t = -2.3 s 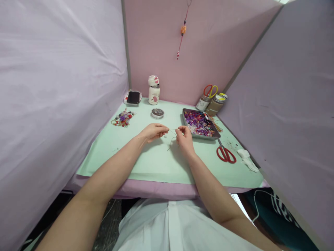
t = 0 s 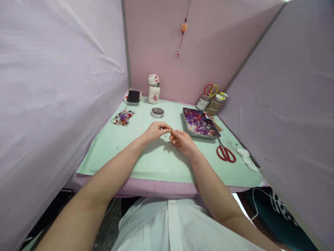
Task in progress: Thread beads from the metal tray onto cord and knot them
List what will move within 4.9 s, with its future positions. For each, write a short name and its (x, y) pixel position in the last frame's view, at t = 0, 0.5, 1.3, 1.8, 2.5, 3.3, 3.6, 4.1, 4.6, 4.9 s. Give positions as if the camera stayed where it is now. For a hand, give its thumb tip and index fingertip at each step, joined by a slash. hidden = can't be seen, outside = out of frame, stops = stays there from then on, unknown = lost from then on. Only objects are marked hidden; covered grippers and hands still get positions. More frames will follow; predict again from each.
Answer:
right hand: (172, 130)/(172, 134) (173, 129)/(174, 131) (175, 129)/(175, 130) (178, 131)/(177, 128) (166, 136)/(164, 137) (161, 148)/(158, 148) (168, 137)/(168, 141) (170, 136)/(170, 140) (170, 133)/(170, 137) (172, 131)/(172, 135)

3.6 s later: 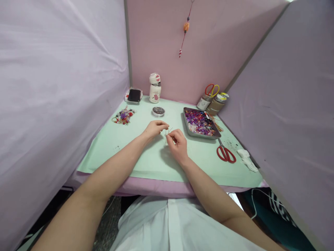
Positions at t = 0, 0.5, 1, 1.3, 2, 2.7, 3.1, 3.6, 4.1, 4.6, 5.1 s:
thin tan cord: (166, 135) (167, 135) (167, 135) (169, 135) (171, 137) (173, 142) (173, 138) (170, 135) stops
left hand: (169, 127)/(168, 127) (171, 127)/(171, 128) (171, 127)/(171, 127) (172, 128)/(172, 128) (173, 132)/(174, 133) (174, 138)/(174, 138) (174, 133)/(175, 134) (174, 129)/(173, 129) (174, 131)/(174, 131) (172, 127)/(172, 127) (171, 125)/(171, 126)
right hand: (169, 137)/(168, 141) (170, 135)/(170, 140) (171, 132)/(170, 137) (172, 130)/(172, 134) (176, 129)/(176, 129) (196, 121)/(198, 122) (177, 129)/(180, 130) (180, 126)/(180, 126) (176, 129)/(177, 130) (176, 129)/(177, 129) (175, 130)/(176, 132)

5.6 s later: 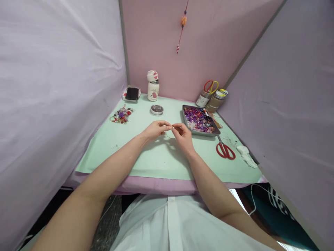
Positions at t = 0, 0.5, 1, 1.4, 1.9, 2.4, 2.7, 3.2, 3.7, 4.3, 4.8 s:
right hand: (173, 129)/(173, 127) (175, 127)/(177, 129) (179, 126)/(179, 128) (177, 126)/(179, 129) (177, 127)/(179, 129) (172, 130)/(178, 129) (171, 131)/(171, 132) (175, 128)/(173, 129) (172, 129)/(171, 132) stops

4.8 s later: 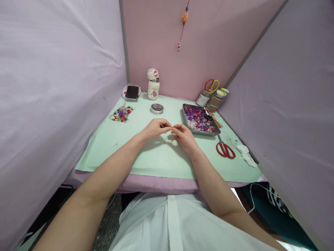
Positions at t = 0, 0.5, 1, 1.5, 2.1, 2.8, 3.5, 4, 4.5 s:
thin tan cord: (170, 136) (171, 132) (173, 133) (169, 131) (166, 135) (166, 129) (167, 131) stops
right hand: (173, 128)/(174, 127) (175, 127)/(175, 128) (174, 127)/(175, 129) (176, 129)/(175, 126) (171, 133)/(164, 132) (159, 142)/(158, 144) (171, 131)/(171, 136) (173, 130)/(173, 134) (173, 129)/(173, 133)

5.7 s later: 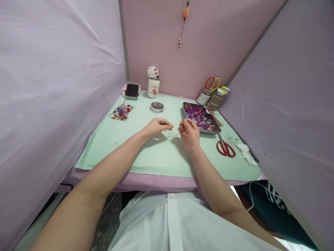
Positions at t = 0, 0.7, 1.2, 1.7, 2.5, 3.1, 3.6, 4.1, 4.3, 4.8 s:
right hand: (184, 121)/(185, 121) (189, 119)/(191, 120) (184, 123)/(187, 120) (184, 123)/(185, 120) (175, 126)/(176, 127) (176, 126)/(176, 127) (174, 127)/(174, 124) (175, 127)/(176, 128) (178, 126)/(179, 128) (181, 123)/(182, 125)

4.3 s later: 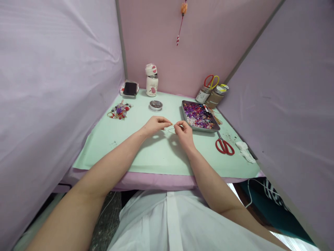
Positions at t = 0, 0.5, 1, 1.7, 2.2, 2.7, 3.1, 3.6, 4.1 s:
thin tan cord: (171, 129) (172, 127) (167, 120) (169, 120) (167, 118) (165, 122) (163, 127) (172, 127) (170, 127)
left hand: (171, 124)/(171, 124) (171, 122)/(169, 123) (163, 114)/(161, 115) (155, 116)/(155, 116) (150, 114)/(152, 113) (145, 121)/(147, 120) (143, 128)/(145, 128) (172, 121)/(173, 122) (170, 124)/(170, 126)
right hand: (176, 125)/(178, 126) (180, 121)/(181, 124) (175, 126)/(175, 125) (183, 123)/(184, 126) (187, 122)/(185, 124) (186, 122)/(184, 124) (182, 123)/(180, 125) (174, 126)/(173, 128) (173, 127)/(172, 129)

